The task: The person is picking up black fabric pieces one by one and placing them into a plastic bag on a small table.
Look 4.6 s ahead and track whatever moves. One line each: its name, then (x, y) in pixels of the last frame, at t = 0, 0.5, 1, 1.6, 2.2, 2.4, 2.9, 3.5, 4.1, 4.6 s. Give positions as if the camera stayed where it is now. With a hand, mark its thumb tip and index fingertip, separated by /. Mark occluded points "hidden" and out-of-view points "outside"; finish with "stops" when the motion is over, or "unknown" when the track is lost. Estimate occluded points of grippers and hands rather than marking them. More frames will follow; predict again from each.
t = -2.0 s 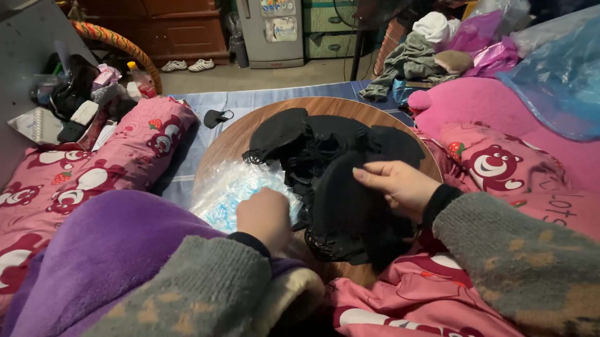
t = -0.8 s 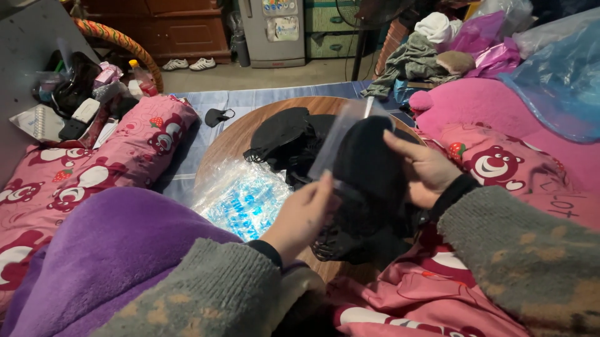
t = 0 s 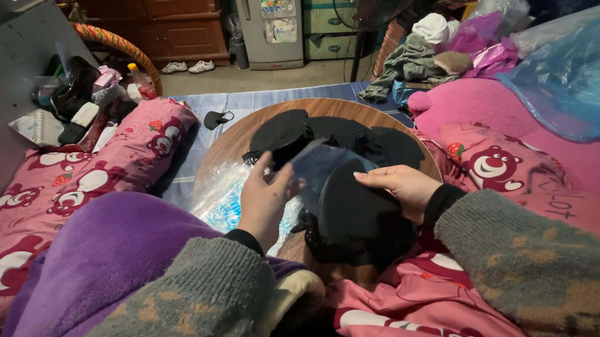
stack of black fabric masks: (361, 201) (361, 195) (345, 202) (339, 204) (339, 204) (342, 201) (353, 197) (356, 187) (345, 167) (338, 168)
clear plastic bag: (317, 173) (317, 162) (283, 134) (320, 152) (316, 153) (320, 149) (313, 151) (319, 150) (315, 149) (324, 155)
left hand: (289, 162)/(269, 156) (264, 148)/(287, 153) (270, 144)/(280, 143) (318, 171)/(330, 177) (320, 170)/(332, 170) (319, 168)/(327, 151) (328, 182)/(335, 155) (325, 177)/(329, 153) (343, 190)/(348, 161) (349, 190)/(353, 161)
right hand: (354, 177)/(362, 188) (359, 166)/(362, 176) (346, 182)/(340, 177) (343, 192)/(337, 189) (336, 195)/(333, 189) (337, 187)/(332, 185) (345, 164)/(346, 171) (351, 150)/(340, 161) (346, 163)/(349, 158) (344, 171)/(344, 168)

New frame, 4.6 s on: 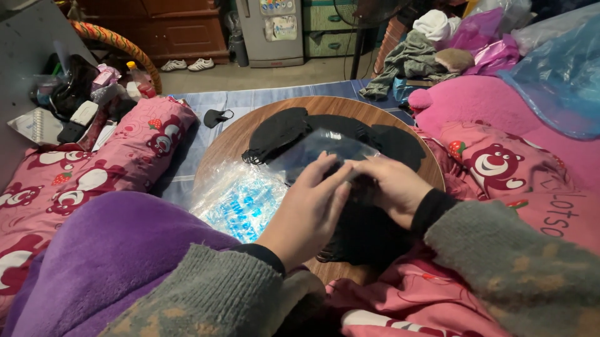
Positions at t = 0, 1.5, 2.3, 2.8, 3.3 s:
stack of black fabric masks: (337, 167) (345, 200) (317, 158) (336, 154) (341, 165)
clear plastic bag: (323, 154) (349, 196) (314, 156) (336, 145) (334, 159)
left hand: (348, 190)/(353, 161) (306, 164)/(312, 180) (286, 161)/(288, 157) (307, 177)/(308, 161) (328, 166)/(333, 167)
right hand: (344, 170)/(343, 167) (343, 193)/(341, 183) (371, 173)/(363, 158) (357, 155)/(354, 153) (361, 159)/(363, 151)

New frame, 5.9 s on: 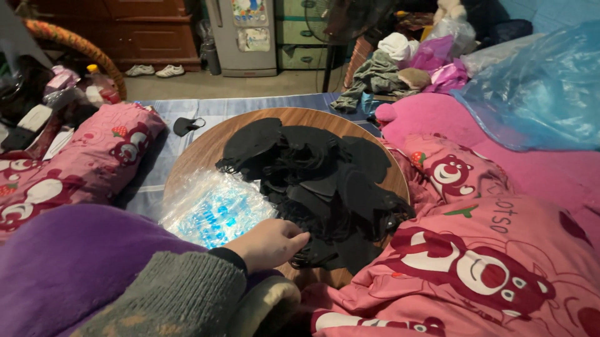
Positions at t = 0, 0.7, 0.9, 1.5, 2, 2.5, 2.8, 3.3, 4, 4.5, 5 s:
black fabric mask: (364, 194) (364, 194) (364, 194) (356, 190) (351, 189) (319, 198) (306, 197) (298, 195) (299, 195) (296, 196) (293, 192)
black fabric mask: hidden hidden hidden hidden hidden hidden (357, 198) (353, 195) (352, 198) (354, 195) (356, 183)
left hand: (311, 234)/(303, 241) (311, 241)/(298, 257) (309, 243)/(295, 262) (313, 246)/(303, 257) (310, 213)/(303, 225) (298, 173)/(319, 196) (299, 192)/(307, 203) (290, 187)/(299, 198) (299, 195)/(305, 199) (289, 185)/(300, 196) (287, 182)/(293, 187)

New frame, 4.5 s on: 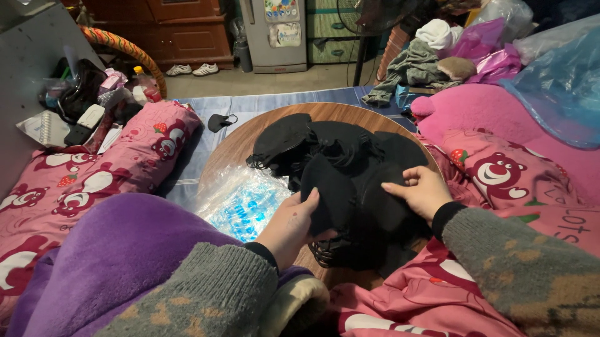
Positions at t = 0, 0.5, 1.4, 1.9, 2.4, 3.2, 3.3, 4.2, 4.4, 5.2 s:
black fabric mask: (386, 197) (390, 183) (342, 194) (334, 192) (318, 186) (312, 189) (312, 189) (314, 188) stops
black fabric mask: hidden hidden hidden hidden hidden (385, 198) (387, 198) (387, 192) (388, 191) (359, 188)
left hand: (320, 183)/(330, 195) (318, 179)/(324, 185) (343, 182)/(350, 192) (332, 177)/(338, 187) (300, 173)/(309, 183) (296, 178)/(305, 187) (297, 177)/(305, 187) (298, 176)/(305, 188) (297, 176)/(304, 187) (315, 177)/(328, 189)
right hand: (384, 187)/(403, 176) (405, 149)/(407, 148) (342, 165)/(346, 170) (342, 166)/(342, 161) (362, 183)/(364, 168) (382, 201)/(398, 191) (379, 198)/(396, 186) (393, 171)/(402, 166) (396, 167)/(403, 164) (367, 154)/(370, 157)

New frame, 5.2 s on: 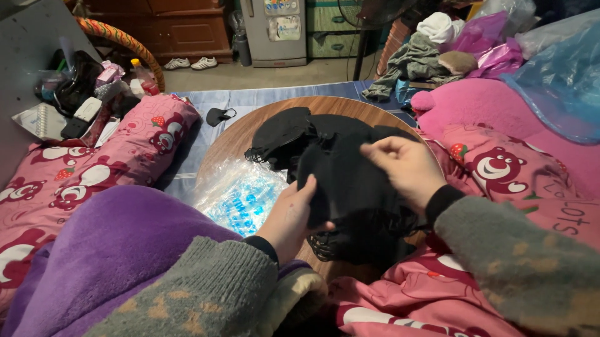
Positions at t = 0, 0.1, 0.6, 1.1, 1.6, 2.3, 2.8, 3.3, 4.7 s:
black fabric mask: (359, 183) (351, 186) (340, 189) (337, 193) (322, 181) (320, 183) (321, 183) (322, 184) hidden
black fabric mask: hidden hidden hidden hidden hidden (383, 188) (385, 193) (392, 167) (334, 189)
left hand: (315, 171)/(327, 183) (319, 165)/(337, 182) (334, 167)/(344, 185) (340, 177)/(341, 191) (311, 168)/(316, 182) (316, 170)/(318, 185) (316, 172)/(319, 186) (318, 172)/(320, 187) (342, 174)/(339, 189)
right hand: (367, 148)/(370, 152) (355, 157)/(360, 160) (347, 164)/(354, 167) (340, 169)/(338, 158) (361, 188)/(361, 166) (377, 199)/(395, 175) (388, 182)/(399, 178) (404, 135)/(412, 136) (340, 165)/(337, 162)

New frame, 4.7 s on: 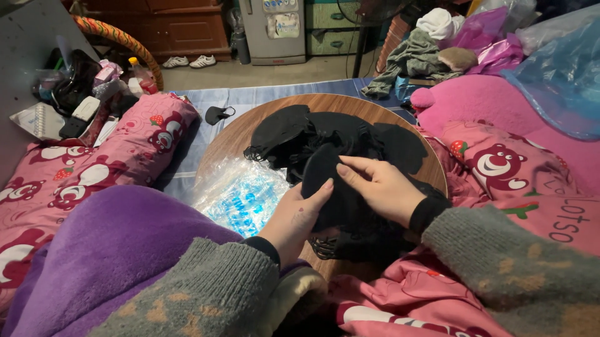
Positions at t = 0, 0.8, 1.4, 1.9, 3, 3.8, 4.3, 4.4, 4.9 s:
black fabric mask: (333, 187) (316, 176) (310, 175) (312, 176) (317, 177) (320, 180) stops
left hand: (340, 172)/(338, 188) (307, 162)/(313, 179) (307, 163)/(314, 182) (311, 164)/(316, 181) (318, 168)/(320, 186) (319, 171)/(319, 188) stops
right hand: (338, 163)/(335, 160) (358, 187)/(359, 165) (356, 201)/(374, 196) (361, 262)/(356, 246) (376, 264)/(380, 240) (367, 256)/(391, 219) (375, 263)/(396, 221) (375, 263)/(393, 225) (372, 262)/(392, 220)

